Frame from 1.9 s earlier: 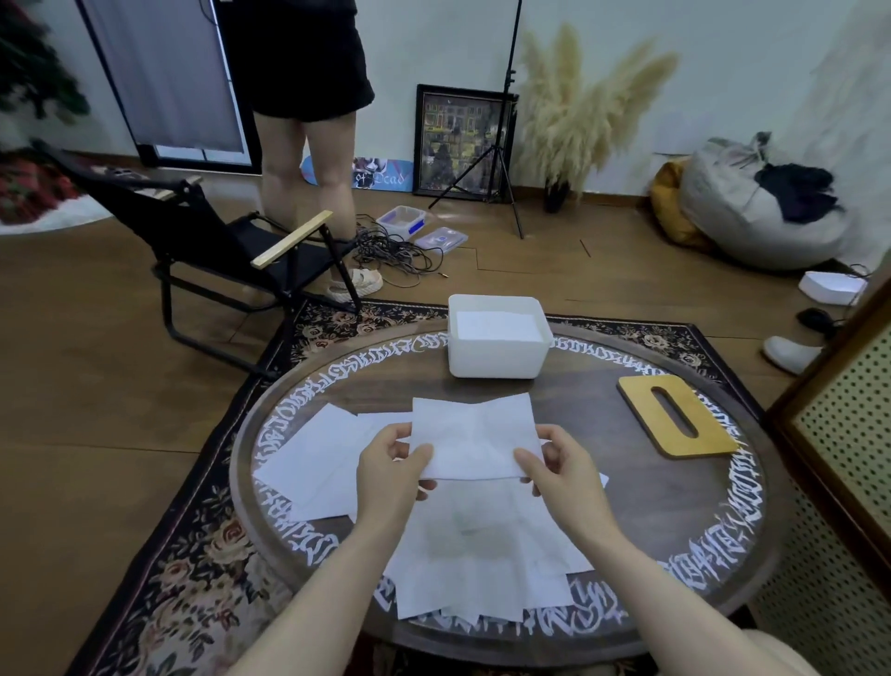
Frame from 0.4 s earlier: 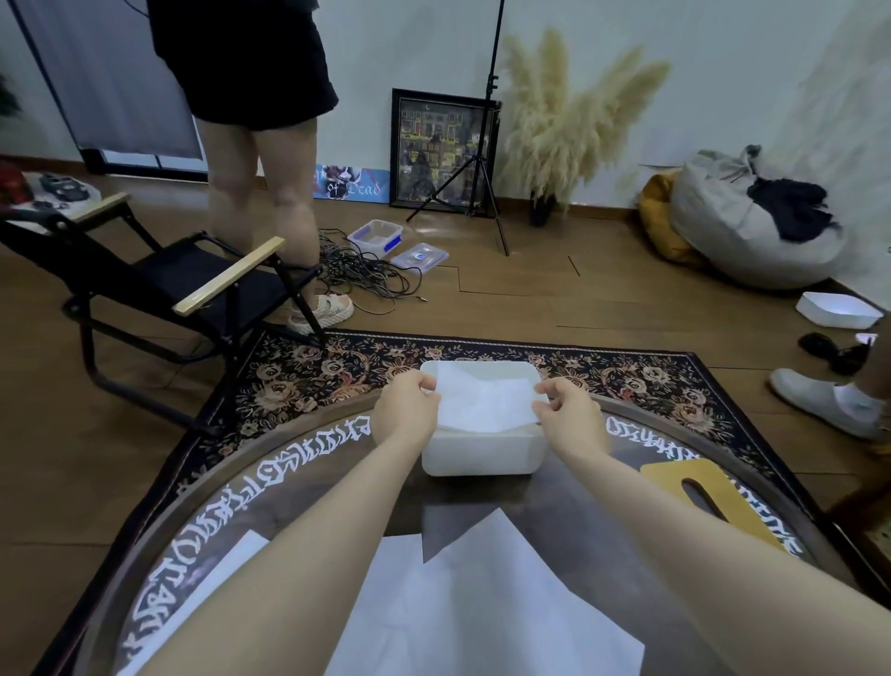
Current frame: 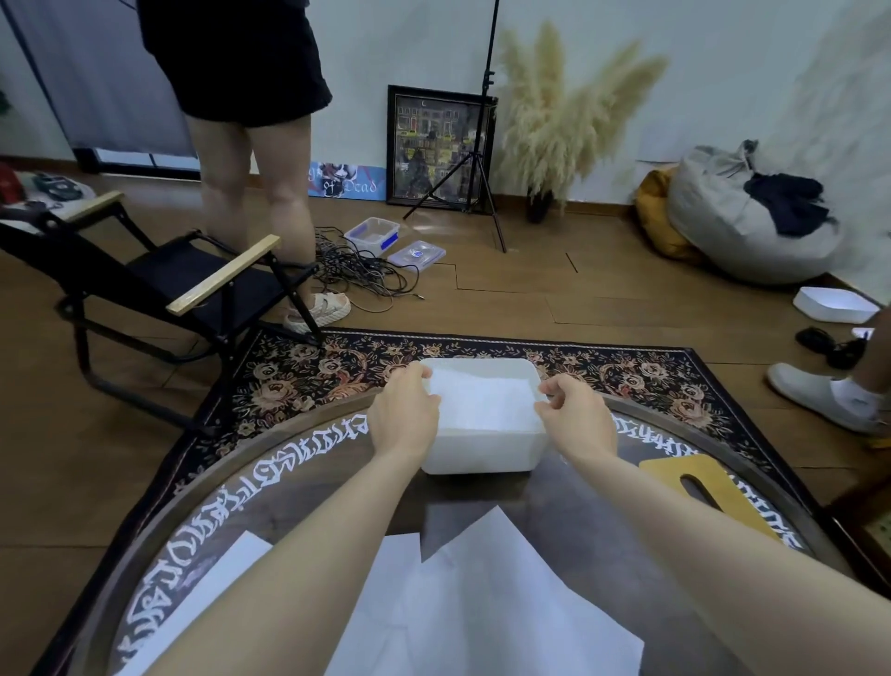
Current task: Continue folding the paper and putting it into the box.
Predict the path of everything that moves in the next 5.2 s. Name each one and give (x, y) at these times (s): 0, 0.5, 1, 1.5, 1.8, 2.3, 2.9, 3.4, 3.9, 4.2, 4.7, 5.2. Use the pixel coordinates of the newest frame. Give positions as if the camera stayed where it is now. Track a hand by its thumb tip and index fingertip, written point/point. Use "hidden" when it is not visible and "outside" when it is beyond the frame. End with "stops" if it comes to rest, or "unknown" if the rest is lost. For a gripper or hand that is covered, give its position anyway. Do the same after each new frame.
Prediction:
stack of white paper tissues: hidden hidden hidden hidden hidden hidden outside (459, 675) outside outside outside outside
left hand: (429, 389)/(426, 369) (459, 411)/(469, 397) (461, 420)/(470, 409) (471, 404)/(479, 384) (470, 430)/(480, 409) (420, 632)/(424, 586) outside outside outside outside outside outside
right hand: (544, 400)/(540, 387) (488, 428)/(476, 396) (490, 431)/(476, 400) (493, 409)/(481, 378) (511, 444)/(496, 410) (555, 637)/(539, 562) outside outside/(512, 670) outside/(514, 652) outside outside outside

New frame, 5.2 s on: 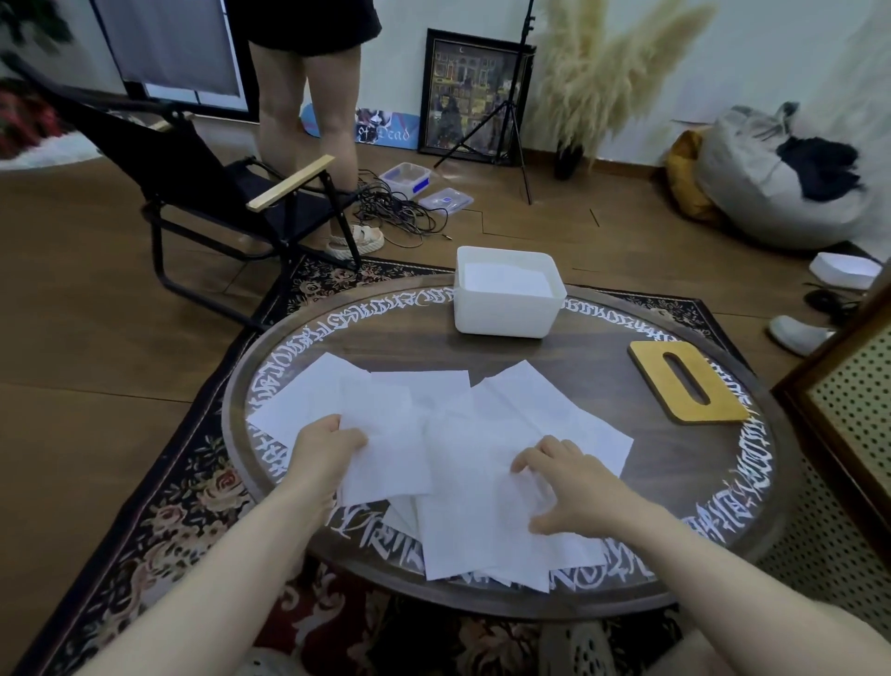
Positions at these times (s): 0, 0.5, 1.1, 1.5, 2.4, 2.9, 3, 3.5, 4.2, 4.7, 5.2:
stack of white paper tissues: (383, 440) (360, 432) (271, 441) (245, 448) (239, 442) (258, 431) (268, 430) (340, 436) (358, 437) (341, 452) (264, 436)
white paper tissue: (299, 397) (299, 397) (299, 397) (302, 387) (289, 385) (332, 383) (360, 387) (371, 444) (344, 435) hidden hidden
left hand: (361, 440)/(371, 436) (339, 423)/(350, 417) (244, 444)/(253, 428) (221, 453)/(229, 438) (214, 439)/(220, 421) (232, 428)/(234, 409) (241, 424)/(243, 406) (348, 423)/(362, 412) (328, 426)/(344, 410) (326, 432)/(333, 424) (243, 435)/(245, 419)
right hand: (529, 518)/(511, 466) (523, 495)/(514, 448) (371, 402)/(388, 377) (344, 395)/(373, 379) (336, 385)/(342, 377) (399, 356)/(401, 370) (428, 352)/(423, 365) (423, 402)/(442, 414) (391, 404)/(401, 402) (361, 453)/(370, 449) (359, 415)/(368, 402)

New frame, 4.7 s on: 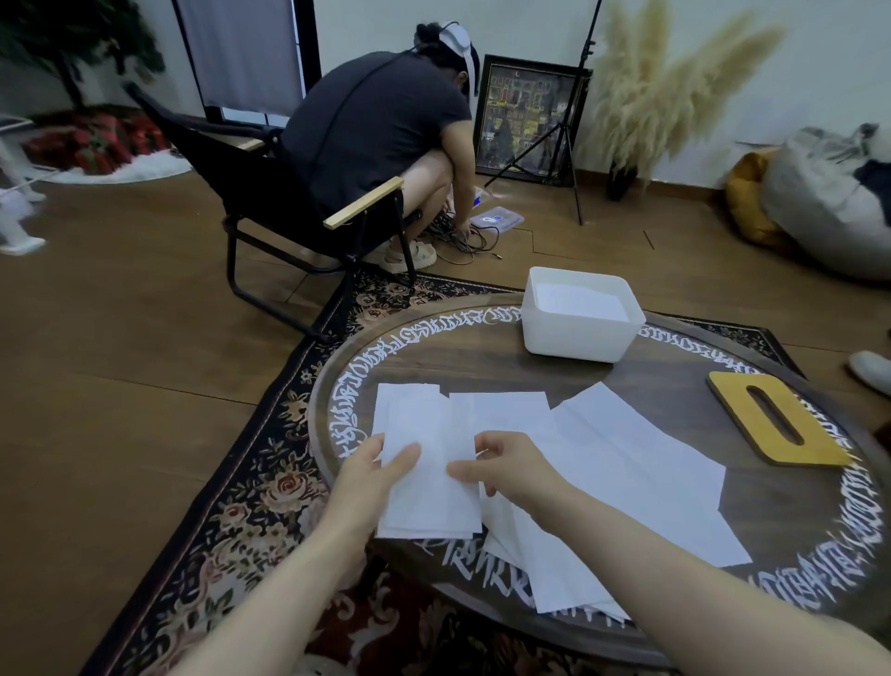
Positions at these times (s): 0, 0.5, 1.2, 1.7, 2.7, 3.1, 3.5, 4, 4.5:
stack of white paper tissues: (429, 467) (352, 445) (340, 448) (385, 438) (540, 424) (560, 444) (565, 517) (563, 458) (566, 463)
white paper tissue: (397, 397) (397, 397) (379, 413) (464, 412) (673, 432) hidden hidden hidden hidden
left hand: (416, 446)/(421, 438) (334, 442)/(336, 427) (322, 446)/(322, 430) (368, 434)/(366, 417) (507, 393)/(525, 416) (543, 438)/(547, 413) (555, 499)/(553, 487) (529, 468)/(523, 434) (544, 481)/(537, 430)
right hand: (448, 469)/(456, 466) (438, 430)/(447, 417) (425, 433)/(436, 427) (498, 412)/(504, 412) (580, 437)/(584, 435) (590, 432)/(600, 408) (580, 498)/(564, 470) (586, 468)/(589, 447) (574, 491)/(584, 475)

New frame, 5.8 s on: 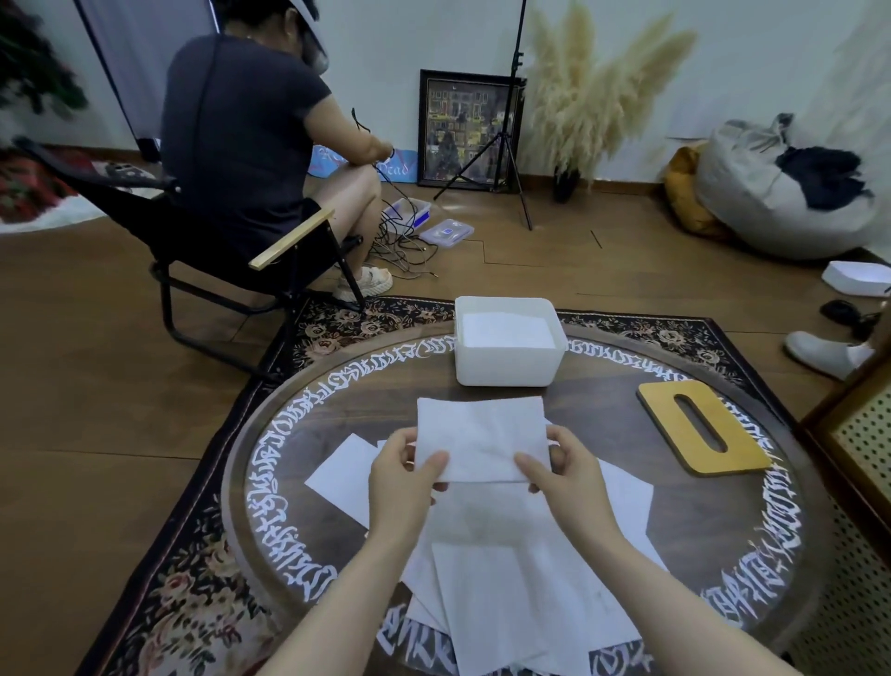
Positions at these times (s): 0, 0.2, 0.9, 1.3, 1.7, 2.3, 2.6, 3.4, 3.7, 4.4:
white plastic box: (508, 343) (508, 343) (508, 343) (508, 343) (508, 343) (506, 333) (505, 337) (487, 383) (489, 385) (488, 404)
stack of white paper tissues: (482, 439) (489, 403) (507, 309) (508, 319) (510, 319) (484, 374) stops
left hand: (440, 453)/(436, 439) (447, 414)/(445, 399) (466, 320)/(465, 310) (469, 321)/(465, 307) (474, 327)/(468, 299) (498, 343)/(493, 345) (492, 351)/(488, 355) (471, 403)/(467, 407) (462, 395)/(464, 377) (421, 547)/(428, 508)
right hand: (519, 454)/(522, 439) (527, 419)/(533, 401) (542, 322)/(548, 314) (546, 328)/(548, 313) (550, 327)/(551, 307) (509, 344)/(517, 347) (524, 352)/(522, 355) (504, 402)/(498, 406) (511, 396)/(503, 387) (527, 555)/(528, 516)

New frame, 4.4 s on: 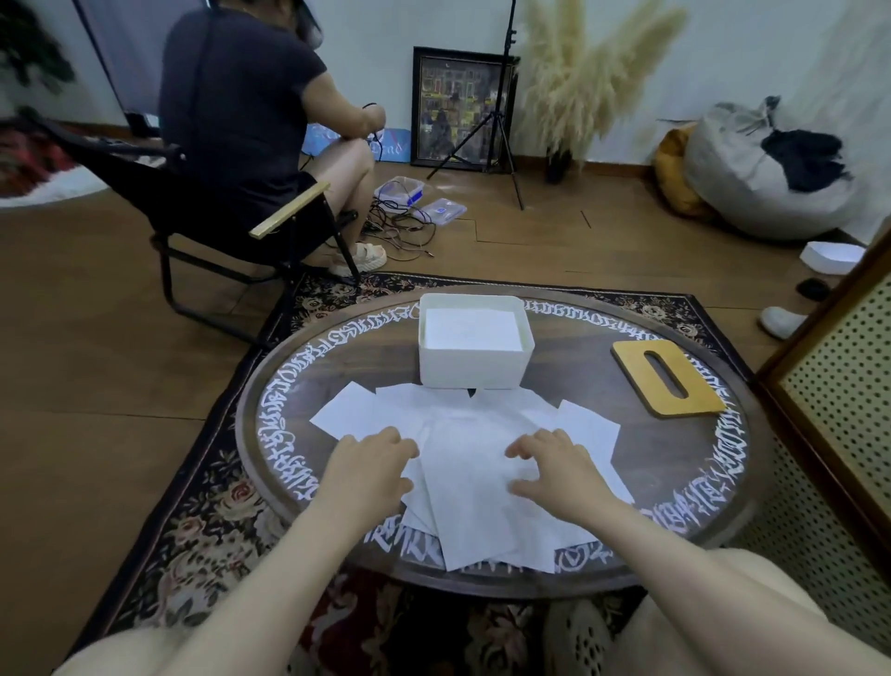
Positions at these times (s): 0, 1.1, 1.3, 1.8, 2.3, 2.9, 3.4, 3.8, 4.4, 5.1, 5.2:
stack of white paper tissues: (471, 491) (471, 472) (464, 479) (435, 467) (428, 461) (426, 454) (424, 459) (436, 466) (447, 478) (454, 459) (462, 460)
white paper tissue: hidden hidden hidden (512, 450) (513, 444) (516, 400) (544, 460) (552, 463) (491, 435) (463, 454) (467, 459)
left hand: (414, 465)/(419, 436) (449, 471)/(429, 440) (449, 469)/(452, 466) (421, 456)/(428, 452) (413, 447)/(421, 444) (411, 444)/(419, 442) (408, 451)/(412, 443) (420, 456)/(421, 447) (432, 453)/(453, 452) (423, 445)/(443, 436) (425, 438)/(445, 440)
right hand: (505, 474)/(507, 445) (495, 471)/(505, 477) (484, 483)/(494, 486) (521, 432)/(526, 406) (545, 422)/(544, 428) (563, 419)/(564, 422) (555, 475)/(565, 476) (575, 469)/(571, 468) (511, 443)/(511, 445) (478, 458)/(479, 462) (481, 465)/(483, 467)

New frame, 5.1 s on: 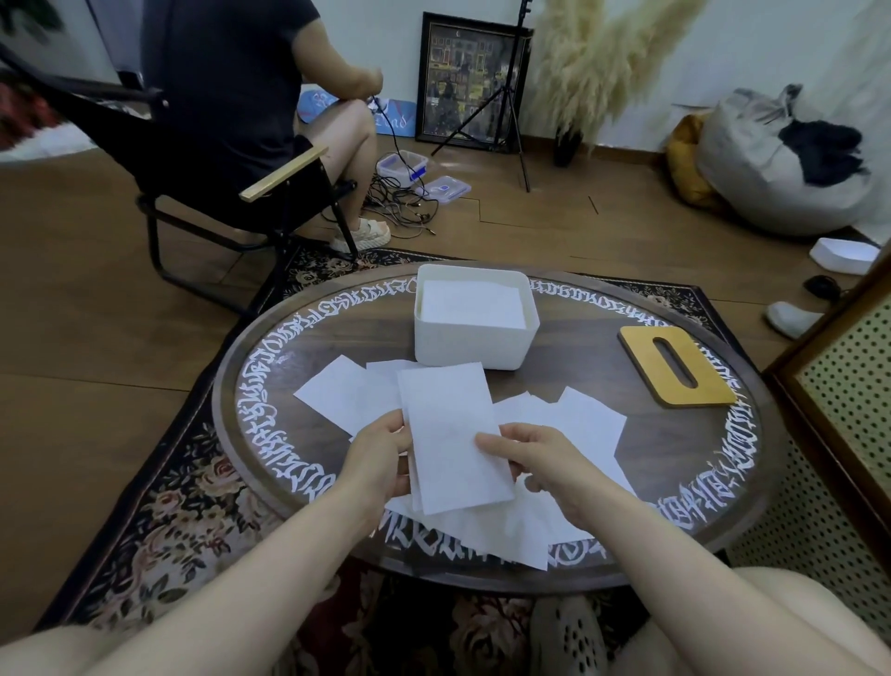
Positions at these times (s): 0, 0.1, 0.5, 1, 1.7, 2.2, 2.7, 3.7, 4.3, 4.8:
stack of white paper tissues: (448, 440) (456, 441) (450, 435) (412, 439) (414, 435) (416, 430) (459, 441) (468, 470) (478, 448) (474, 447)
white paper tissue: hidden hidden hidden (510, 486) (516, 486) (489, 430) (471, 442) hidden hidden hidden
left hand: (415, 424)/(437, 415) (417, 416)/(439, 419) (432, 440)/(433, 422) (394, 442)/(396, 428) (396, 437)/(402, 423) (406, 429)/(419, 421) (437, 405)/(455, 420) (437, 446)/(438, 417) (439, 464)/(434, 422) (446, 464)/(447, 422)
right hand: (475, 440)/(475, 444) (478, 447)/(479, 450) (492, 445)/(494, 442) (540, 478)/(558, 451) (541, 463)/(550, 471) (515, 418)/(514, 420) (502, 420)/(519, 429) (492, 461)/(487, 439) (494, 466)/(505, 443) (496, 467)/(505, 448)

